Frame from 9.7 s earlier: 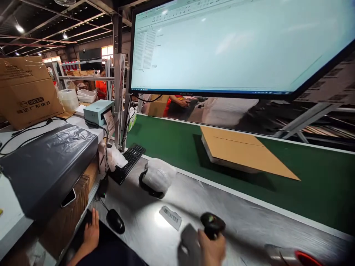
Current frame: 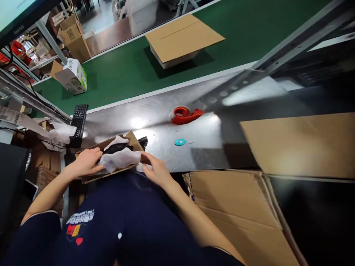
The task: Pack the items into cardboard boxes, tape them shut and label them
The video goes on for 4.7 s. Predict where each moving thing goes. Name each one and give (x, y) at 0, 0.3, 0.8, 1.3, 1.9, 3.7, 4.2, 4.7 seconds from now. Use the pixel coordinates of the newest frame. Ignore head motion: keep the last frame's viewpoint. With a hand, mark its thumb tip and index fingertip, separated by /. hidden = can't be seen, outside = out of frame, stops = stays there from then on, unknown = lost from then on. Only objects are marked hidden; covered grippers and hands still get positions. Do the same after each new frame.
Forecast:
long brown cardboard box: (110, 157) (112, 157) (109, 156) (104, 156) (104, 153) (108, 150) (110, 150) (111, 151)
black item in white foam wrap: (118, 154) (119, 158) (114, 159) (111, 157) (106, 155) (99, 155) (100, 153) (96, 150)
left hand: (103, 165)/(100, 161) (103, 168)/(107, 163) (98, 172)/(104, 167) unknown
right hand: (144, 163)/(137, 151) (144, 158)/(137, 151) (142, 158)/(139, 150) (136, 161)/(133, 152) (124, 152)/(129, 153) (110, 161)/(108, 155) (113, 161)/(111, 157) (112, 158)/(110, 156)

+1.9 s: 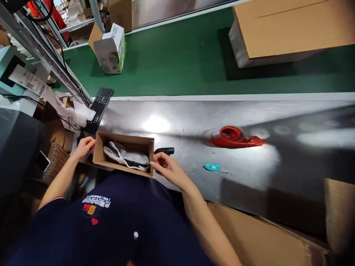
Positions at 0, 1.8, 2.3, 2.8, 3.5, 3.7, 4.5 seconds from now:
long brown cardboard box: (124, 154) (127, 149) (130, 150) (131, 151) (135, 147) (139, 148) (138, 155)
black item in white foam wrap: (126, 157) (115, 151) (117, 149) (117, 147) (127, 147) (129, 149) (127, 137)
left hand: (98, 139)/(96, 145) (103, 142)/(106, 132) (103, 143)/(108, 133) (102, 142)/(107, 132) (106, 136)/(110, 137) (108, 135)/(111, 136) (107, 135)/(110, 131)
right hand: (150, 161)/(153, 163) (125, 160)/(124, 152) (129, 162)/(127, 156) (132, 162)/(130, 159) (143, 157)/(139, 159) (146, 157)/(142, 159) (143, 151)/(141, 146)

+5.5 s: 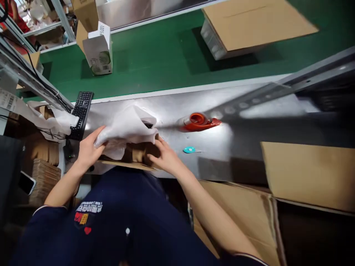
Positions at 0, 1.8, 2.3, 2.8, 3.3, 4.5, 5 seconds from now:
long brown cardboard box: (129, 153) (124, 154) (121, 156) (119, 156) (118, 154) stops
black item in white foam wrap: (126, 131) hidden (123, 157) (122, 152) (119, 153) (109, 155) (114, 154)
right hand: (152, 151)/(147, 138) (145, 152)/(148, 139) (147, 159)/(143, 150) (145, 155)/(142, 144) (138, 153)/(137, 143) (108, 145)/(110, 146) (109, 145)/(108, 142)

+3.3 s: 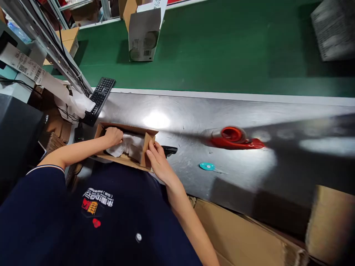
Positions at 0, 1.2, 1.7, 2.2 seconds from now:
black item in white foam wrap: (126, 146) (115, 145) (121, 145) (121, 145)
left hand: (122, 141)/(119, 137) (102, 130)/(108, 126) (116, 134)/(111, 125) (115, 133)/(111, 125)
right hand: (146, 150)/(148, 141) (117, 136)/(119, 137) (118, 135)/(118, 133) (141, 138)/(151, 126)

